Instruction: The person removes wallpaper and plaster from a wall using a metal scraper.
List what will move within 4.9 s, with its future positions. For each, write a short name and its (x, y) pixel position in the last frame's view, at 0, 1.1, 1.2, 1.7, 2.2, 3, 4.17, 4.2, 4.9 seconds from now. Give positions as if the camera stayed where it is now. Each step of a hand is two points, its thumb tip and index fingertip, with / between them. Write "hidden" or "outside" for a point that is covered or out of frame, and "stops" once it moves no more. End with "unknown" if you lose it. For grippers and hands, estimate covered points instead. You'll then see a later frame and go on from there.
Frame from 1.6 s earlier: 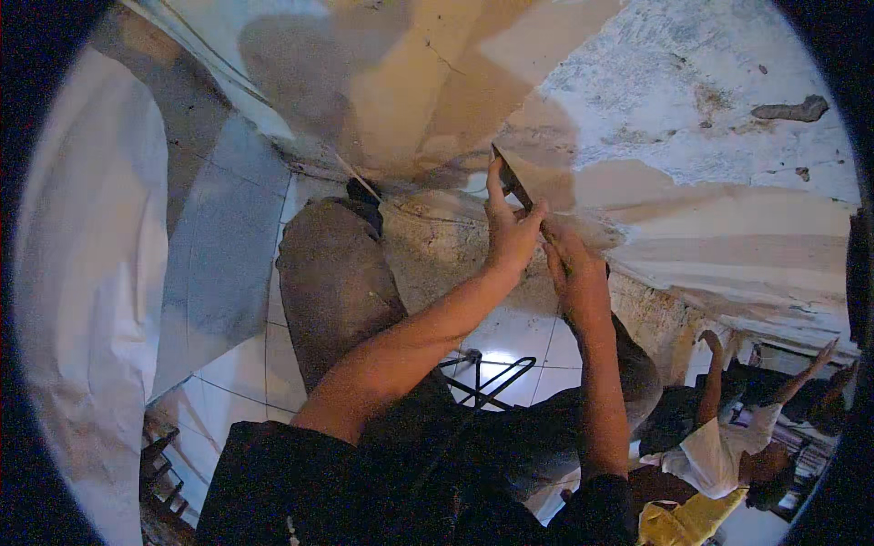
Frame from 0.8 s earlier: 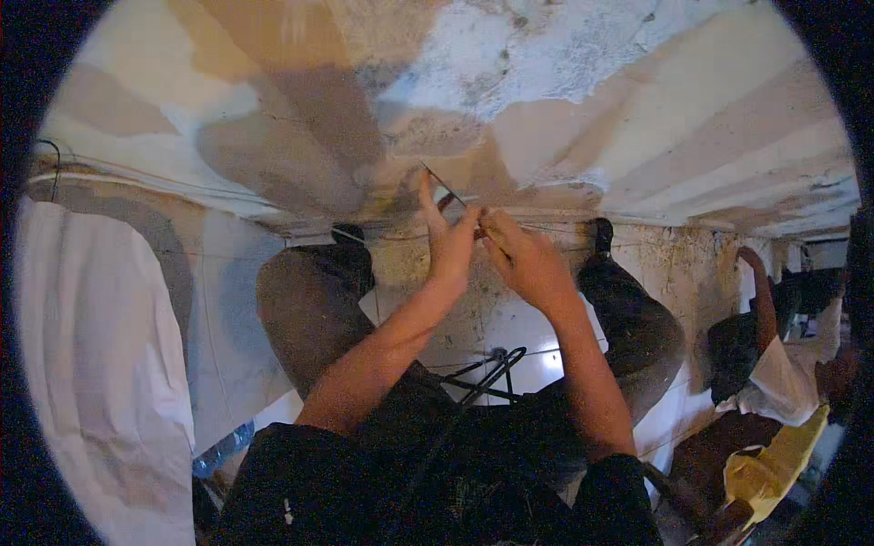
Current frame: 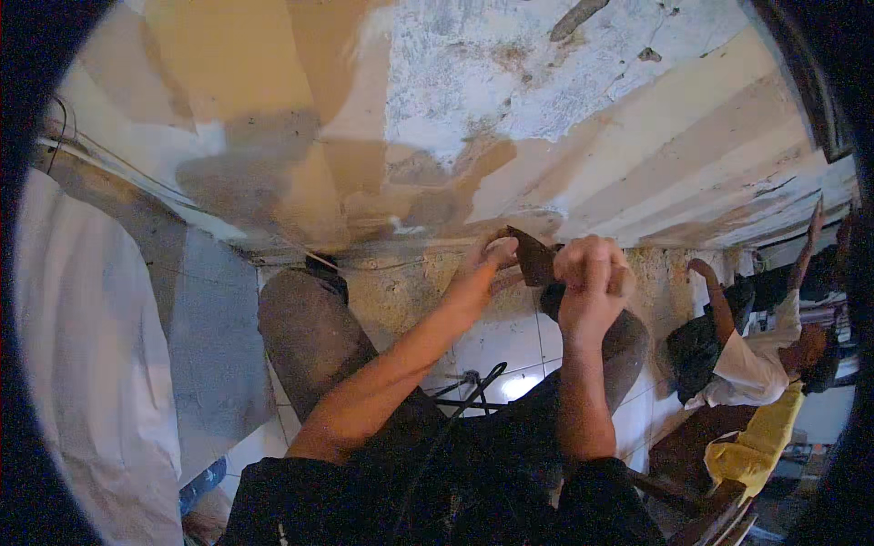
metal scraper with wooden handle: (544, 261) (563, 180) (563, 227) (548, 306) (557, 316) (533, 280) stops
left hand: (508, 242)/(511, 234) (515, 252)/(516, 249) (502, 240)/(501, 236) (451, 207)/(457, 205) (454, 206)/(458, 204) (499, 245)/(496, 249) (502, 272)/(508, 274) (502, 272)/(508, 275) (506, 284)/(512, 278)
right hand: (589, 243)/(574, 261) (554, 179)/(559, 192) (545, 221)/(551, 236) (659, 290)/(651, 311) (663, 298)/(660, 312) (522, 293)/(508, 259) (524, 291)/(516, 269) (524, 292)/(516, 270) (526, 292)/(521, 275)

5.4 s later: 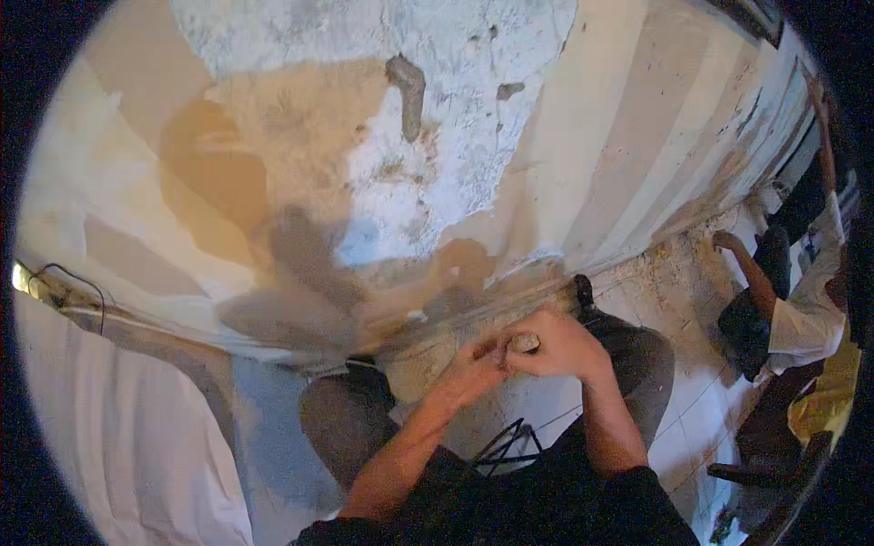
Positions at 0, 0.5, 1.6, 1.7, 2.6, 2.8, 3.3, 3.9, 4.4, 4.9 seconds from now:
left hand: (510, 348)/(518, 343) (506, 342)/(516, 338) (508, 340)/(514, 333) (504, 336)/(512, 331) (479, 329)/(486, 316) (477, 330)/(487, 315) (473, 329)/(482, 323) stops
right hand: (512, 356)/(507, 347) (512, 354)/(505, 345) (512, 344)/(505, 328) (512, 344)/(505, 328) (506, 332)/(497, 328) (508, 332)/(498, 330) stops

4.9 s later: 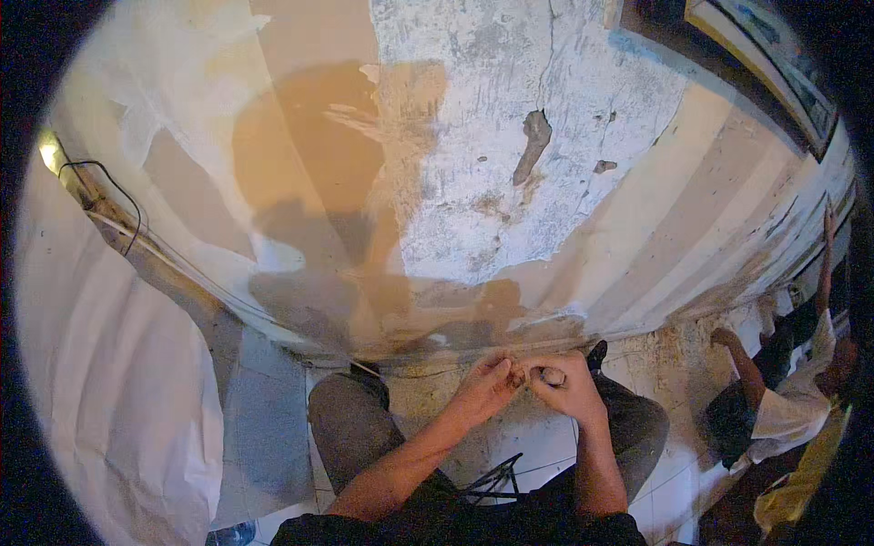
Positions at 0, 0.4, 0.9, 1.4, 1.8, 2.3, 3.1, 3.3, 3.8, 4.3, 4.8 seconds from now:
metal scraper with wooden handle: (549, 375) (546, 376) (544, 375) (541, 375) (542, 375) (538, 373) (537, 376) (537, 375) (608, 350) hidden hidden
right hand: (535, 380)/(526, 369) (525, 383)/(519, 357) (524, 383)/(518, 360) (524, 382)/(518, 359) (523, 383)/(515, 361) (522, 382)/(514, 355) (518, 384)/(508, 360) (516, 384)/(510, 357) (588, 345)/(592, 347) unknown

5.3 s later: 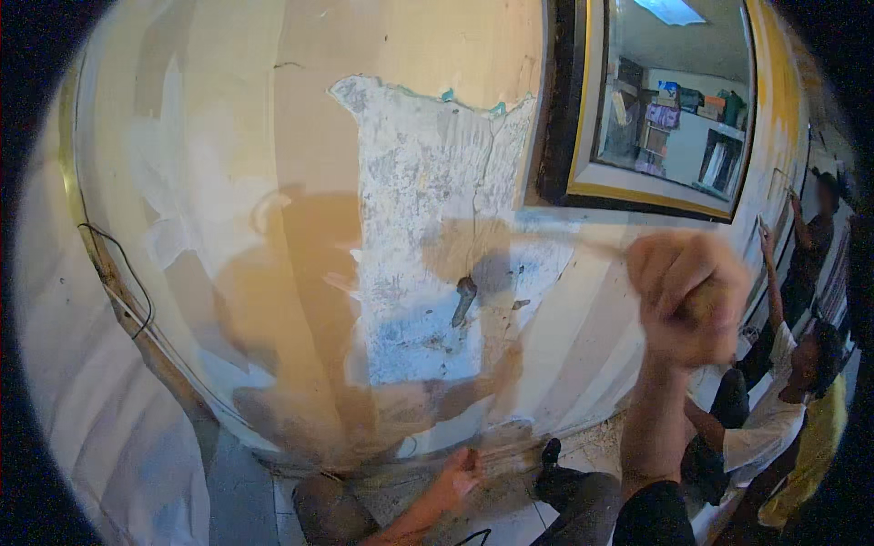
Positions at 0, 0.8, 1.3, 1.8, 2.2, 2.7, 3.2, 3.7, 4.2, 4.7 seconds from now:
metal scraper with wooden handle: (615, 251) (582, 440) (566, 439) (489, 364) (496, 295) (484, 294) (493, 297) (493, 276) stops
left hand: (457, 455)/(475, 456) (472, 464)/(474, 457) (474, 388)/(466, 378) (480, 430)/(514, 399) (480, 289)/(516, 268) (478, 281)/(509, 259) (474, 301)/(513, 280) (472, 273)/(508, 254) (472, 268)/(517, 248) (469, 273)/(519, 254)
right hand: (725, 302)/(666, 308) (663, 417)/(649, 443) (638, 412)/(623, 437) (534, 416)/(516, 402) (510, 344)/(509, 333) (498, 331)/(499, 326) (517, 334)/(516, 334) (519, 315)/(517, 315) (518, 313)/(516, 313) (518, 307)/(517, 306)

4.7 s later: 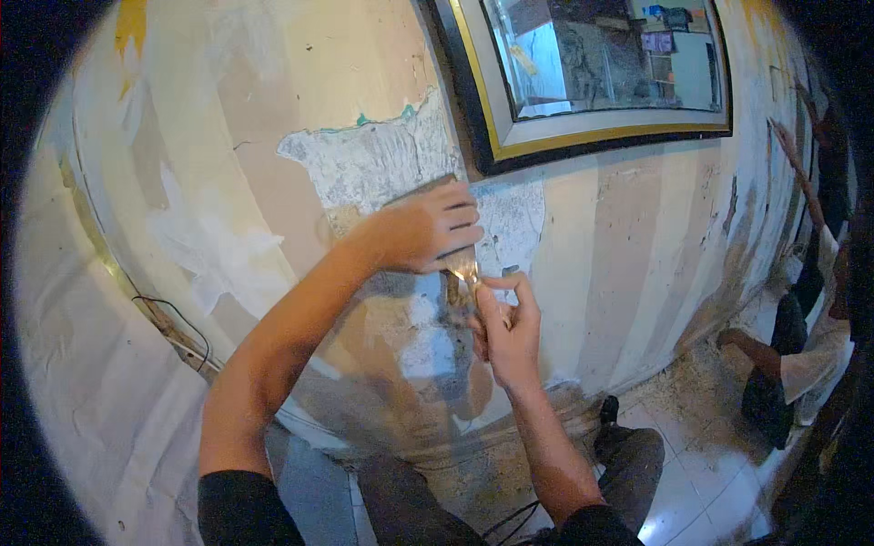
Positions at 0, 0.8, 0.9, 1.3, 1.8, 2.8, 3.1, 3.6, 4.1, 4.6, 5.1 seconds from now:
metal scraper with wooden handle: (459, 259) (454, 228) (452, 211) (454, 229) (453, 213) (459, 227) (456, 207) (454, 207) (458, 212) (449, 189) (451, 178)
left hand: (443, 257)/(481, 229) (456, 234)/(472, 212) (459, 234)/(470, 215) (471, 233)/(470, 214) (479, 226)/(466, 212) (476, 210)/(472, 200) (477, 205)/(470, 195) (471, 203)/(463, 197) (472, 201)/(471, 192) (464, 191)/(463, 184) (466, 176)/(467, 166)
right hand: (484, 278)/(487, 277) (477, 257)/(478, 262) (478, 253)/(479, 255) (482, 268)/(483, 271) (482, 258)/(485, 259) (484, 246)/(486, 249) (485, 243)/(486, 247) (478, 242)/(481, 246) (484, 235)/(487, 240) (472, 220)/(476, 225) (477, 213)/(481, 220)

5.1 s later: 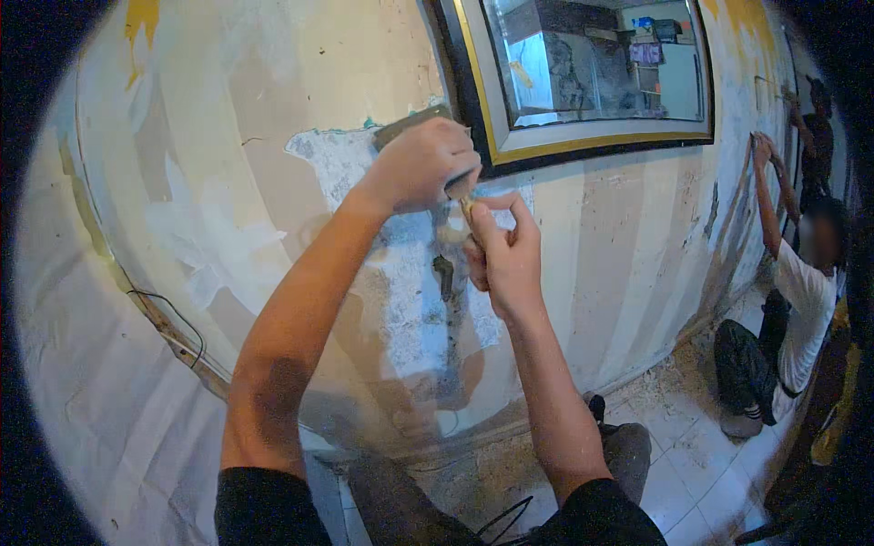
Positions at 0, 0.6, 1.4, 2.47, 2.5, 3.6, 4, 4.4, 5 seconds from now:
metal scraper with wooden handle: (451, 180) (448, 172) (514, 473) (513, 428) (503, 407) (460, 256) (462, 265) (457, 248) (462, 259)
left hand: (464, 179)/(465, 170) (452, 178)/(454, 167) (453, 199)/(458, 140) (479, 322)/(491, 287) (476, 320)/(488, 283) (440, 249)/(463, 216) (442, 250)/(468, 221) (435, 238)/(462, 206) (443, 234)/(469, 205)
right hand: (476, 212)/(478, 219) (471, 205)/(473, 210) (520, 468)/(519, 462) (524, 436)/(521, 430) (529, 424)/(524, 420) (483, 298)/(481, 293) (486, 296)/(483, 294) (480, 287)/(477, 285) (491, 280)/(486, 280)

